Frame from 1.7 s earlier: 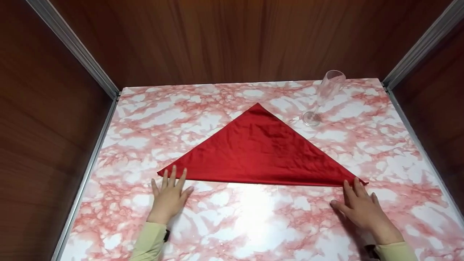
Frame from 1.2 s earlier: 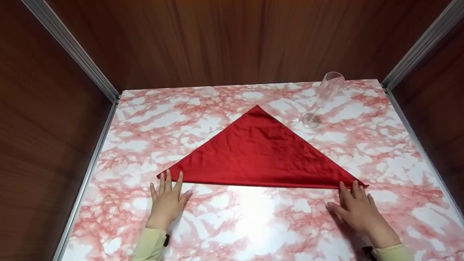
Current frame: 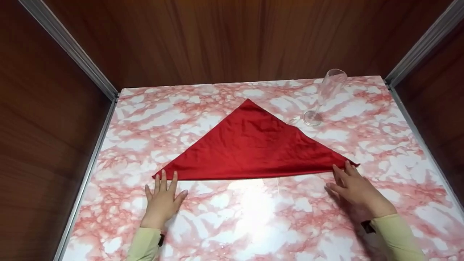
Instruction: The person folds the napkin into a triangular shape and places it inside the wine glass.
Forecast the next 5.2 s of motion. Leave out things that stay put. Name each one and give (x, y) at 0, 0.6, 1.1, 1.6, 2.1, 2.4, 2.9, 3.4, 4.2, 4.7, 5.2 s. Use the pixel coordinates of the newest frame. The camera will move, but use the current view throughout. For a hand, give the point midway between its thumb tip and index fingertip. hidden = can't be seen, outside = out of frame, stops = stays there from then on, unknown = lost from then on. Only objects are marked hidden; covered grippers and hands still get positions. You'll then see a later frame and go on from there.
left hand: (186, 179) (211, 161) (247, 129) stops
right hand: (333, 172) (293, 172) (227, 180) (217, 174) (213, 177) (213, 177) (217, 177) (225, 176) unknown

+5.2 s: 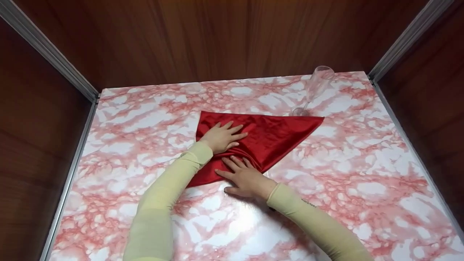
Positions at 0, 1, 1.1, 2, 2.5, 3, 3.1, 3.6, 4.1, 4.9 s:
red satin napkin: (238, 146) (232, 147) (231, 147) (228, 149) (226, 151) (228, 150) (228, 150) (229, 150) (226, 153) (222, 156)
left hand: (247, 138) (234, 136) (232, 136) (223, 136) (223, 139) (239, 132) (242, 132) unknown
right hand: (224, 178) (229, 181) (230, 181) (240, 183) (246, 182) (247, 183) (247, 183) (245, 185) (248, 187) (260, 184)

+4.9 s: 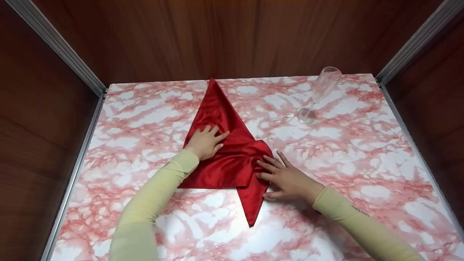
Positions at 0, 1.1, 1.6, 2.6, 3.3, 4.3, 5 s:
red satin napkin: (225, 154) (226, 154) (227, 154) (225, 155) (227, 155) (229, 156) (235, 157)
right hand: (263, 183) (253, 208) (254, 209) (257, 212) (285, 200) (277, 192) (286, 183)

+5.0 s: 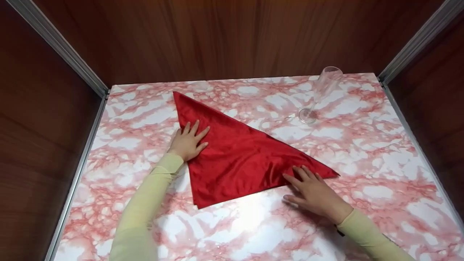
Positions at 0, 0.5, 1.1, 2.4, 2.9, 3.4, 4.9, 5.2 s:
red satin napkin: (236, 157) (241, 156) (246, 156) (248, 154) (253, 151) (253, 152) (250, 153) (250, 153)
left hand: (213, 133) (214, 142) (219, 150) (223, 163) (232, 163) unknown
right hand: (287, 184) (295, 171) (300, 157) (283, 177) (291, 169) (287, 172) (278, 175) (276, 173)

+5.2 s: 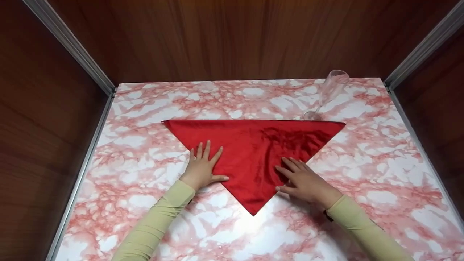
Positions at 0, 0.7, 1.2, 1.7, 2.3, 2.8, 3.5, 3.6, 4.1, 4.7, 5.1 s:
left hand: (230, 160) (258, 148) (248, 132) (227, 130) unknown
right hand: (279, 175) (257, 147) (262, 133) (279, 131) (303, 136) (319, 136) (322, 130) (322, 131) (301, 156) (281, 183) unknown

